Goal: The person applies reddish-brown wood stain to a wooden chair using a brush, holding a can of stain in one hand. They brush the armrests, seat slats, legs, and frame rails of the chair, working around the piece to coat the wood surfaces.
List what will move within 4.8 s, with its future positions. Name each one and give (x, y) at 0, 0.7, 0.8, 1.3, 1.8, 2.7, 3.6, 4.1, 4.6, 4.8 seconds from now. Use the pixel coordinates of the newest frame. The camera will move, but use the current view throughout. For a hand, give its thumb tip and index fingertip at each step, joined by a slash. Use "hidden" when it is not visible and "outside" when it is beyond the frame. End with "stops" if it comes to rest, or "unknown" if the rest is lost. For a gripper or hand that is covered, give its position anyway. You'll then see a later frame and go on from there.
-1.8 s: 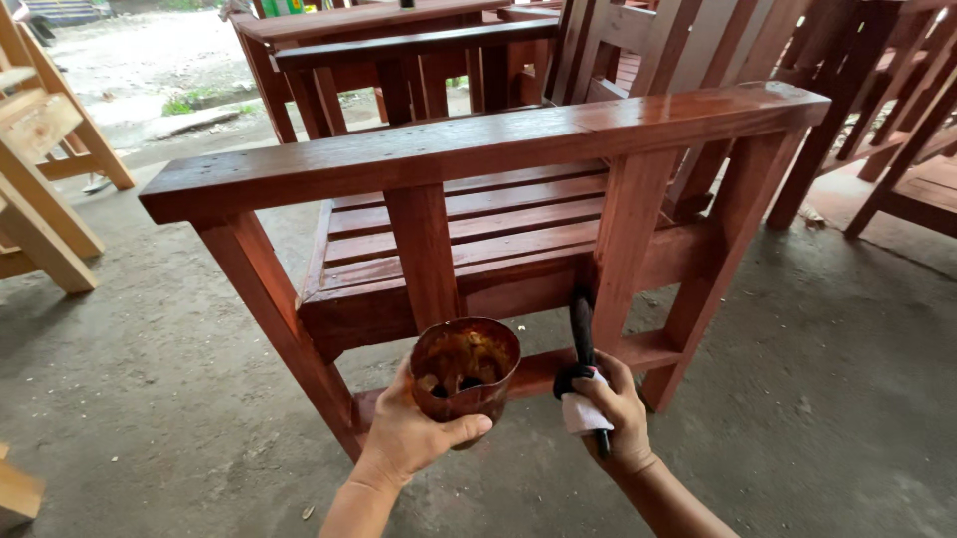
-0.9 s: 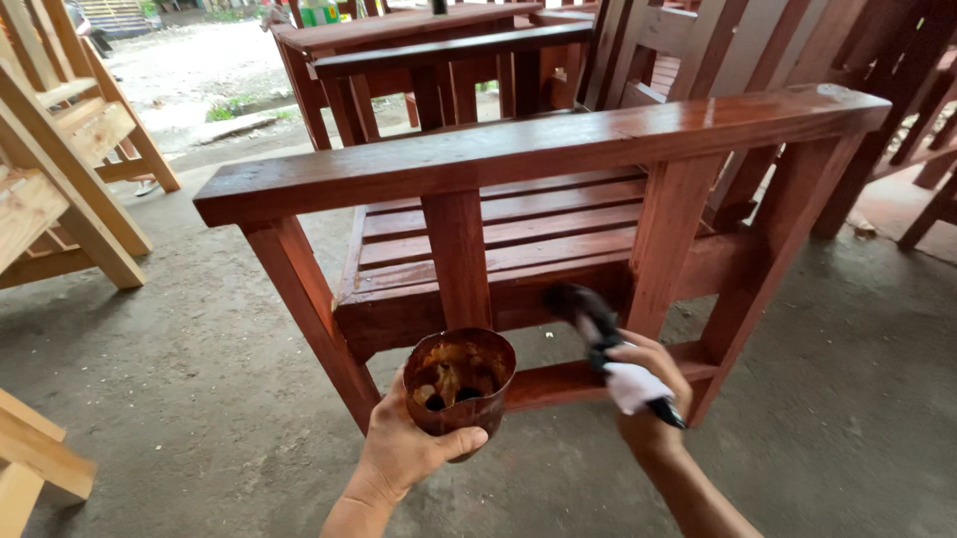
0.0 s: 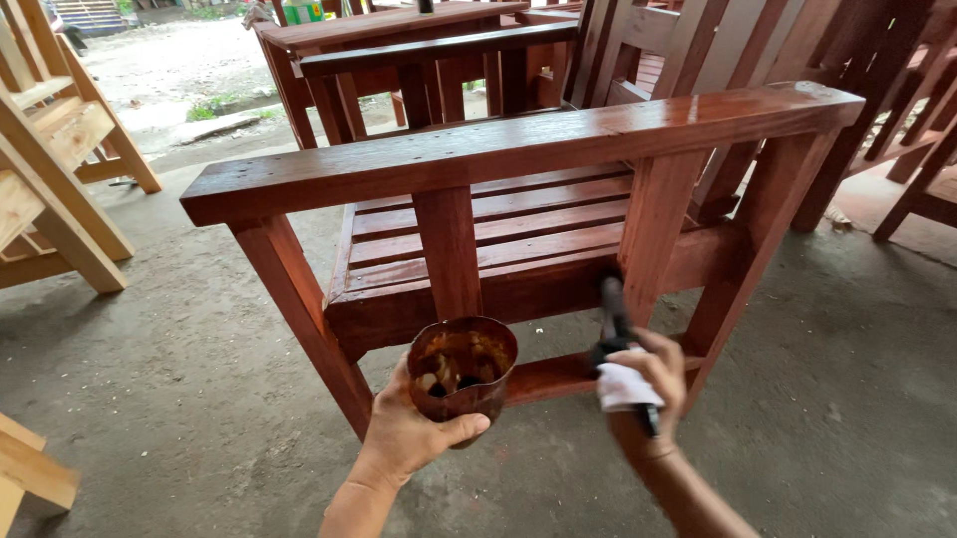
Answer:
cut plastic container of wood stain: (462, 374) (452, 370) (454, 369) (456, 369) (456, 366) (447, 367) (447, 370) (473, 368) (456, 352) (451, 355)
black paintbrush wrapped with white cloth: (622, 359) (613, 357) (627, 359) (594, 371) (543, 375) (537, 316) (538, 358) (608, 331) (612, 309) (601, 352)
left hand: (488, 420)/(443, 344) (482, 417)/(437, 341) (483, 417)/(440, 344) (484, 418)/(440, 343) (485, 414)/(443, 343) (476, 415)/(431, 342) (470, 419)/(434, 342) (494, 421)/(461, 336) (474, 403)/(447, 320) (471, 408)/(444, 325)
right hand: (605, 368)/(608, 359) (604, 363)/(611, 354) (616, 371)/(621, 361) (577, 382)/(586, 371) (531, 388)/(538, 376) (529, 326)/(535, 315) (531, 376)/(533, 360) (605, 344)/(609, 323) (610, 332)/(605, 312) (584, 374)/(596, 357)

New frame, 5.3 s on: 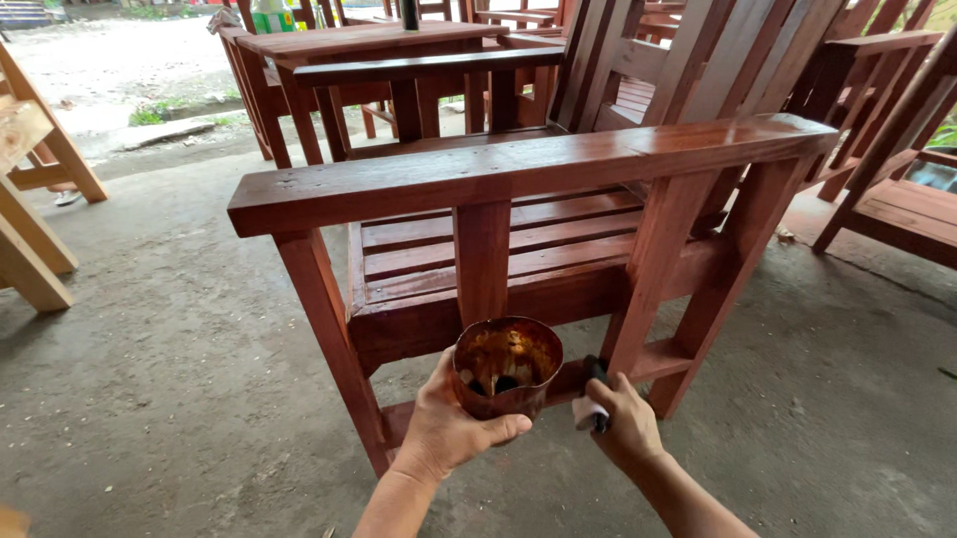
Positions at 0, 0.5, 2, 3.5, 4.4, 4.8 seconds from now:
cut plastic container of wood stain: (505, 371) (531, 400) (577, 372) (572, 336) (538, 357) (539, 351)
black paintbrush wrapped with white cloth: (594, 395) (656, 326) (671, 355) (645, 252) (628, 348) (623, 358)
left hand: (530, 426)/(491, 344) (548, 452)/(506, 367) (597, 421)/(547, 352) (597, 387)/(545, 312) (572, 401)/(518, 335) (572, 394)/(513, 334)
right hand: (588, 415)/(591, 393) (650, 352)/(645, 325) (659, 394)/(671, 361) (638, 298)/(641, 295) (626, 405)/(629, 390) (622, 403)/(627, 393)

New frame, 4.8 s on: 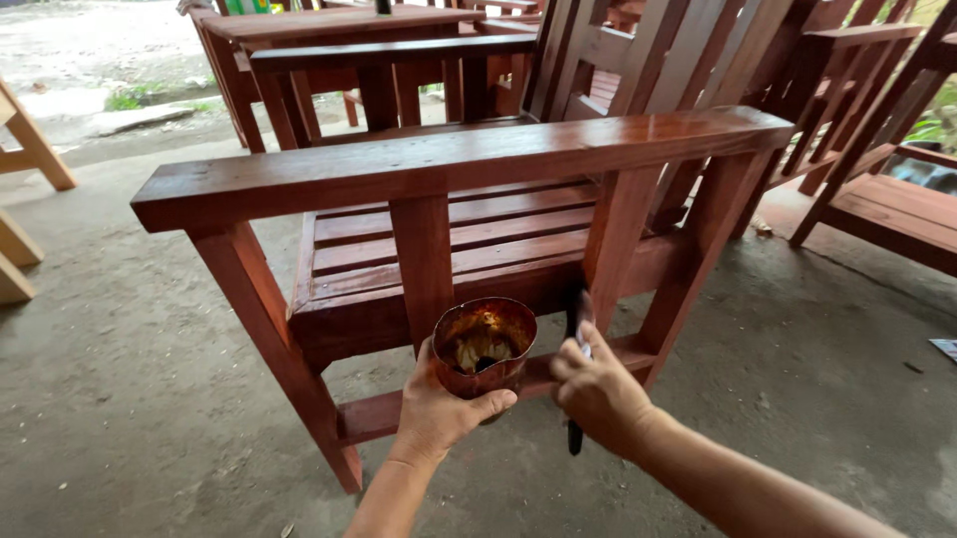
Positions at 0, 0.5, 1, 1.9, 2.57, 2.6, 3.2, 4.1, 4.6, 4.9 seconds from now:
cut plastic container of wood stain: (484, 350) (466, 362) (449, 374) (413, 371) (487, 359) (494, 358) (522, 326) (543, 338) (535, 330) (543, 316)
black paintbrush wrapped with white cloth: (577, 356) (550, 398) (564, 386) (558, 368) (611, 393) (611, 389) (674, 261) (630, 424) (637, 360) (676, 283)
left hand: (514, 394)/(461, 332) (500, 406)/(450, 343) (477, 418)/(428, 357) (448, 413)/(396, 357) (521, 404)/(468, 343) (527, 404)/(474, 342) (557, 374)/(504, 307) (573, 382)/(518, 318) (566, 374)/(517, 311) (575, 365)/(522, 301)
right hand: (574, 401)/(580, 391) (553, 435)/(539, 419) (563, 392)/(565, 368) (553, 383)/(557, 366) (620, 412)/(605, 397) (618, 409)/(604, 396) (668, 290)/(669, 271) (637, 458)/(630, 442) (640, 385)/(632, 369) (662, 300)/(662, 291)

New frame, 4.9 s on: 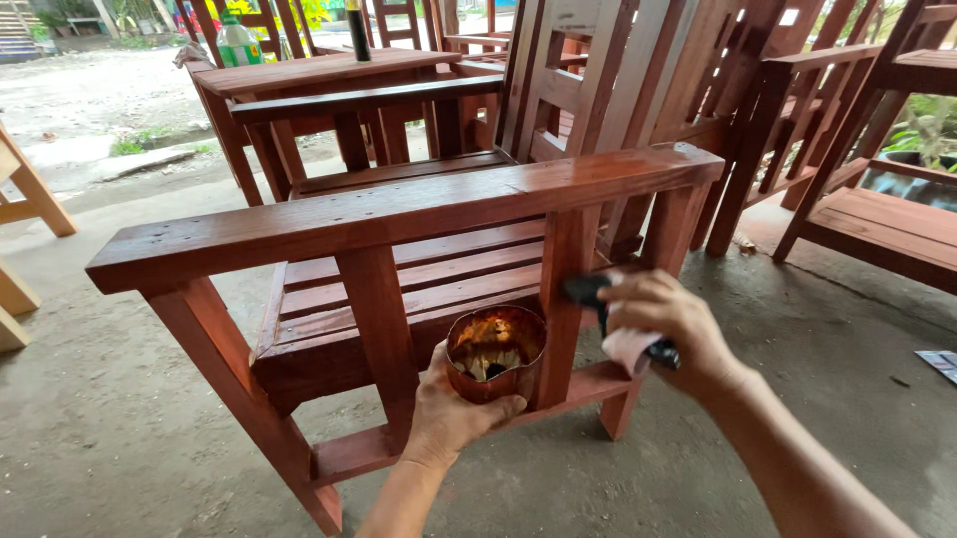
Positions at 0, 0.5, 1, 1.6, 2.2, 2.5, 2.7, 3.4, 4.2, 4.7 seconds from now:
cut plastic container of wood stain: (495, 354) (482, 359) (477, 376) (476, 362) (489, 343) (481, 346) (485, 351) (498, 342) (500, 338) (499, 331)
black paintbrush wrapped with white cloth: (618, 318) (594, 336) (563, 446) (592, 363) (630, 265) (603, 305) (625, 292) (593, 335) (658, 286) (636, 295)
left hand: (526, 402)/(477, 339) (513, 403)/(463, 341) (506, 419)/(454, 360) (508, 407)/(460, 344) (520, 381)/(473, 321) (513, 386)/(460, 324) (515, 392)/(464, 330) (529, 381)/(480, 319) (532, 379)/(482, 314) (531, 370)/(482, 313)
right hand: (606, 335)/(604, 327) (583, 372)/(592, 355) (566, 475)/(561, 466) (596, 394)/(590, 369) (616, 301)/(621, 274) (601, 342)/(606, 331) (623, 322)/(630, 310) (591, 369)/(594, 356) (651, 328)/(658, 310) (629, 323)/(635, 313)

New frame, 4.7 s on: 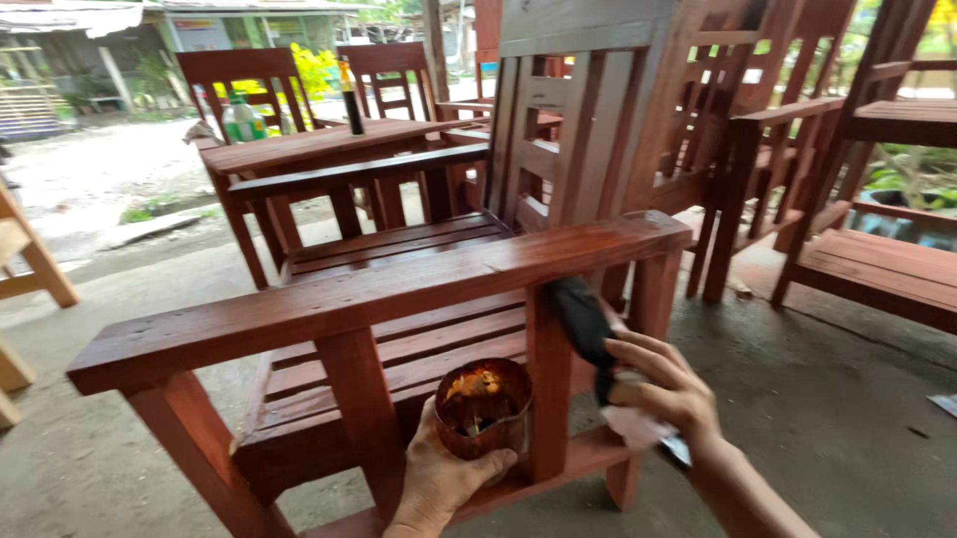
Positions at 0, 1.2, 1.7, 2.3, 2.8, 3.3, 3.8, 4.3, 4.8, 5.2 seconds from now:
cut plastic container of wood stain: (483, 409) (471, 444) (446, 445) (426, 453) (414, 470) (378, 493) (341, 503) (303, 518) outside outside
black paintbrush wrapped with white cloth: (616, 371) outside (574, 442) (524, 388) (540, 451) (508, 502) (509, 478) (478, 526) (393, 535) outside
left hand: (517, 451)/(467, 390) (504, 491)/(450, 427) (478, 492)/(433, 422) (455, 498)/(412, 426) (446, 524)/(400, 446) outside/(364, 469) outside/(332, 493) outside/(269, 504) outside outside
right hand: (612, 400)/(616, 390) outside (588, 477)/(572, 448) (522, 437)/(525, 425) (551, 496)/(529, 482) (489, 515)/(496, 500) (496, 490)/(508, 473) outside/(486, 522) outside outside

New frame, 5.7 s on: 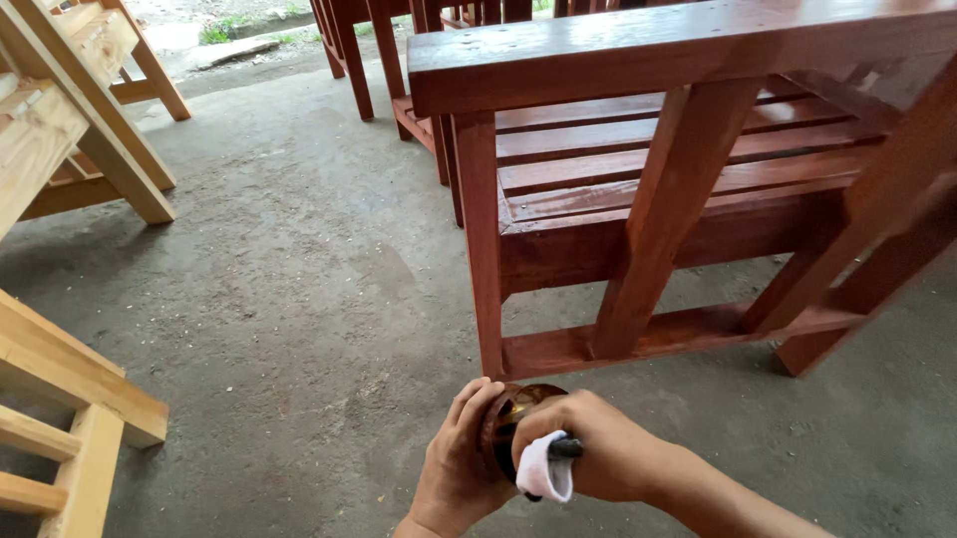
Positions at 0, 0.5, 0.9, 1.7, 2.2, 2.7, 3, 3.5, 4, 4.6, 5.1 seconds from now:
cut plastic container of wood stain: (513, 423) (493, 396) (467, 402) (460, 403) (458, 401) (474, 388) (459, 392) (454, 395) (449, 404) (455, 358) (456, 348)
black paintbrush wrapped with white cloth: (549, 456) (613, 397) (579, 434) (557, 401) (544, 402) (556, 412) (547, 408) (542, 418) (545, 391) (555, 409) (557, 427)
left hand: (532, 462)/(500, 387) (511, 436)/(460, 366) (493, 443)/(430, 373) (500, 431)/(424, 391) (499, 428)/(420, 388) (510, 423)/(438, 377) (495, 425)/(421, 382) (493, 430)/(413, 385) (487, 443)/(402, 391) (490, 401)/(407, 342) (501, 390)/(417, 341)
right hand: (537, 479)/(525, 466) (623, 414)/(623, 396) (589, 426)/(582, 428) (541, 399)/(556, 388) (537, 400)/(546, 388) (558, 404)/(553, 398) (539, 406)/(552, 391) (528, 415)/(540, 400) (533, 389)/(541, 372) (550, 403)/(546, 397) (556, 425)/(554, 418)

